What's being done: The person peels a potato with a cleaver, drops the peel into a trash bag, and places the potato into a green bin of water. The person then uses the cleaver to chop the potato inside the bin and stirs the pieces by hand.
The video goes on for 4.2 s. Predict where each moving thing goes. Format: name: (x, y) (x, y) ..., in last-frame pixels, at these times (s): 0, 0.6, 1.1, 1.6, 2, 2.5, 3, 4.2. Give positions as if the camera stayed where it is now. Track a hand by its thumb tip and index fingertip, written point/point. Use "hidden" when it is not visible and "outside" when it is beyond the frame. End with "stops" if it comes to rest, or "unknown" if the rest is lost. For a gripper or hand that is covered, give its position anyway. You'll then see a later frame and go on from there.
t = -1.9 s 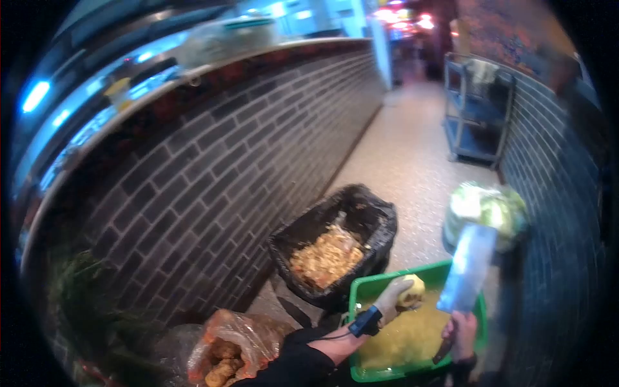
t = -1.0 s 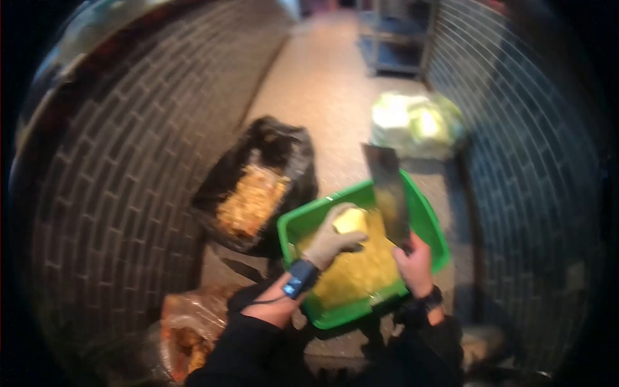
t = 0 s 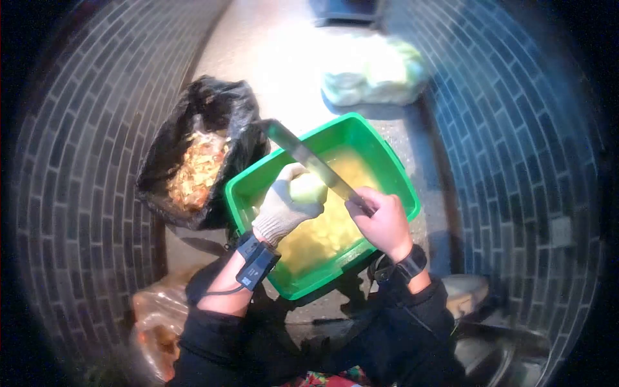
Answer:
steel cleaver: (311, 163) (290, 173) (298, 164) (342, 144) (325, 144) (320, 143) (314, 149) (304, 177)
peeled potato: (308, 190) (298, 197) (310, 193) (316, 194) (290, 183) (285, 179) (291, 181) (295, 185)
left hand: (327, 206)/(310, 172) (305, 209)/(298, 174) (325, 204)/(304, 180) (329, 209)/(313, 171) (272, 171)/(293, 162) (279, 167)/(285, 162) (280, 171)/(286, 155) (316, 196)/(305, 171)
right hand: (349, 204)/(347, 196) (327, 212)/(324, 205) (330, 208)/(330, 200) (352, 194)/(353, 187) (343, 201)/(343, 193) (336, 202)/(336, 194) (338, 205)/(336, 200) (337, 206)/(338, 200)

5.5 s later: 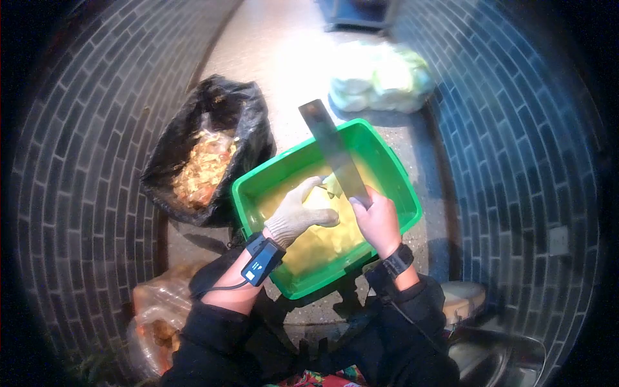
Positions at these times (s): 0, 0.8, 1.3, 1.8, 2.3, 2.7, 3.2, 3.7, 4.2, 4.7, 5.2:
steel cleaver: (333, 151) (342, 147) (348, 144) (343, 146) (321, 173) (309, 183) (306, 182) (310, 173) (311, 181) (309, 178) (343, 147)
peeled potato: (320, 201) (310, 191) (317, 197) (317, 196) (317, 192) (314, 196) (320, 196) (319, 203) (326, 212) (321, 209) (306, 193)
left hand: (336, 218)/(331, 187) (301, 180)/(321, 174) (313, 182)/(327, 184) (304, 185)/(330, 184) (328, 203)/(320, 170) (327, 206)/(320, 171) (329, 215)/(330, 182) (333, 207)/(320, 186) (338, 219)/(328, 207) (337, 212)/(333, 216) (298, 175)/(308, 183)
right hand: (353, 199)/(354, 194) (362, 201)/(362, 191) (365, 197)/(364, 190) (366, 199)/(365, 189) (357, 209)/(356, 203) (351, 212)/(349, 205) (344, 212)/(345, 205) (342, 211)/(342, 208) (344, 219)/(346, 216) (346, 217)/(346, 217) (361, 198)/(363, 191)

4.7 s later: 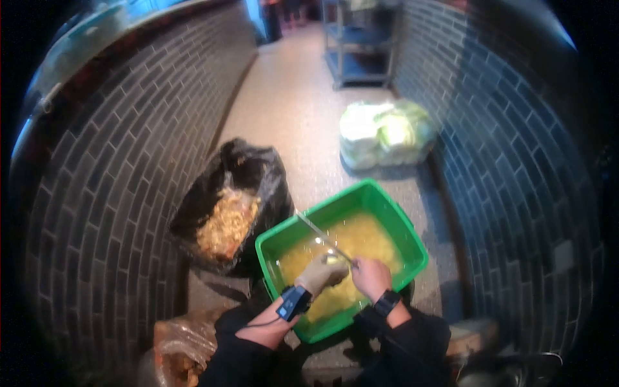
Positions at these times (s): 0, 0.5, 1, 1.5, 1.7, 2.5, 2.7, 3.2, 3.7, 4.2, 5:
steel cleaver: (323, 236) (350, 210) (347, 212) (340, 214) (342, 213) (342, 213) (343, 213) (343, 212) (332, 220) (327, 228) (330, 249)
peeled potato: (334, 262) (320, 249) (319, 248) (316, 245) (315, 245) (320, 250) (324, 249) (326, 241) (329, 243) (322, 242) (326, 248)
left hand: (347, 265)/(344, 268) (314, 235)/(322, 241) (310, 231)/(326, 238) (304, 229)/(325, 236) (301, 229)/(323, 234) (315, 233)/(332, 239) (312, 231)/(330, 239) (335, 254)/(335, 236) (333, 249)/(330, 231) (335, 256)/(327, 232) (336, 261)/(325, 236)
right hand: (356, 268)/(355, 268) (367, 252)/(368, 246) (366, 254)/(368, 246) (362, 255)/(364, 249) (362, 254)/(364, 249) (365, 254)/(365, 249) (365, 253)/(365, 249) (366, 253)/(365, 247) (362, 258)/(363, 251) (356, 260)/(357, 255) (343, 267)/(342, 259)

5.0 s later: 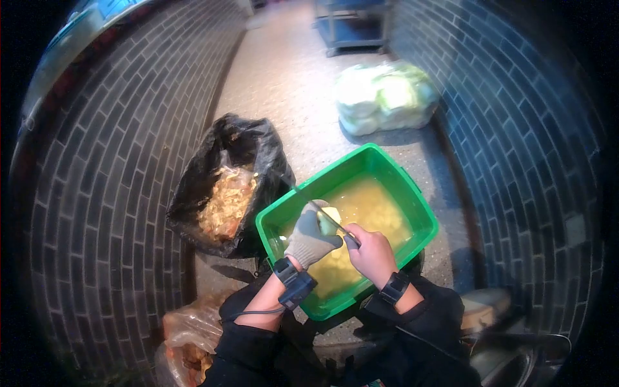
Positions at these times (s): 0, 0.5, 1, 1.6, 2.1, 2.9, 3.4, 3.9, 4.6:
steel cleaver: (332, 221) (309, 207) (307, 212) (321, 217) (319, 210) (322, 207) (319, 212) (305, 209) (309, 212)
left hand: (340, 234)/(326, 207) (344, 231)/(330, 210) (339, 237)/(324, 213) (346, 237)/(330, 219) (337, 231)/(329, 218) (344, 229)/(326, 207) (339, 236)/(317, 206) (342, 235)/(326, 200) (343, 234)/(337, 213)

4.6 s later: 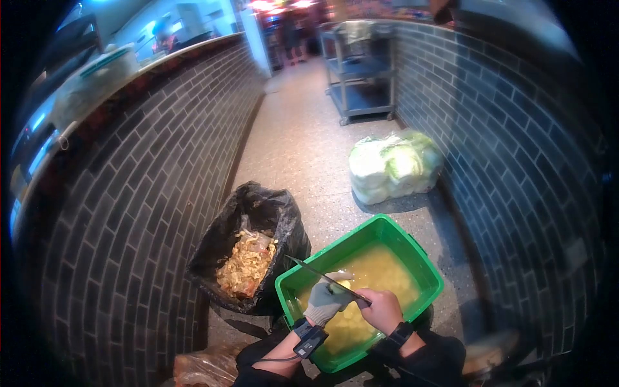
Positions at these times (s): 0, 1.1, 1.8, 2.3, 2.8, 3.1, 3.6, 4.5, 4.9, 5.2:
steel cleaver: (326, 278) (343, 262) (369, 251) (380, 249) (382, 247) (376, 249) (357, 249) stops
peeled potato: (339, 286) (346, 299) hidden hidden hidden hidden (341, 282) stops
left hand: (355, 296)/(350, 278) (356, 292)/(352, 277) (358, 306)/(353, 303) (355, 329)/(347, 326) (353, 338)/(350, 329) (374, 317)/(355, 309) (331, 262)/(342, 268) (333, 267)/(342, 267) (329, 261)/(339, 262) (327, 261)/(338, 266)
right hand: (358, 300)/(355, 295) (366, 294)/(368, 293) (391, 288)/(393, 288) (406, 285)/(403, 282) (406, 283)/(404, 280) (402, 284)/(401, 281) (379, 282)/(380, 278) (376, 287)/(377, 282) stops

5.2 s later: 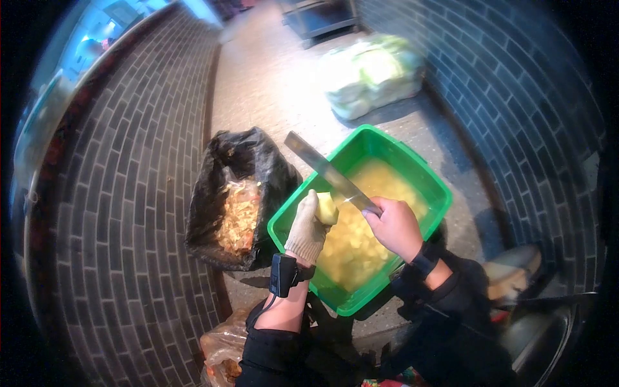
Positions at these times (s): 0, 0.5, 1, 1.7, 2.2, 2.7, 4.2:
steel cleaver: (330, 172) (324, 174) (325, 176) (315, 203) (298, 207) (298, 200) (352, 207)
peeled potato: (325, 209) (321, 208) (331, 210) (319, 208) (328, 213) (330, 206) (346, 231)
left hand: (305, 193)/(320, 196) (297, 195)/(316, 195) (329, 203)/(331, 193) (330, 214)/(322, 194) (336, 223)/(332, 201) (332, 212)/(328, 196) (359, 234)/(351, 225)
right hand: (367, 212)/(368, 207) (362, 215)/(364, 211) (367, 212)/(368, 210) (356, 225)/(352, 220) (357, 230)/(350, 224) (352, 223)/(351, 217) (389, 233)/(392, 232)

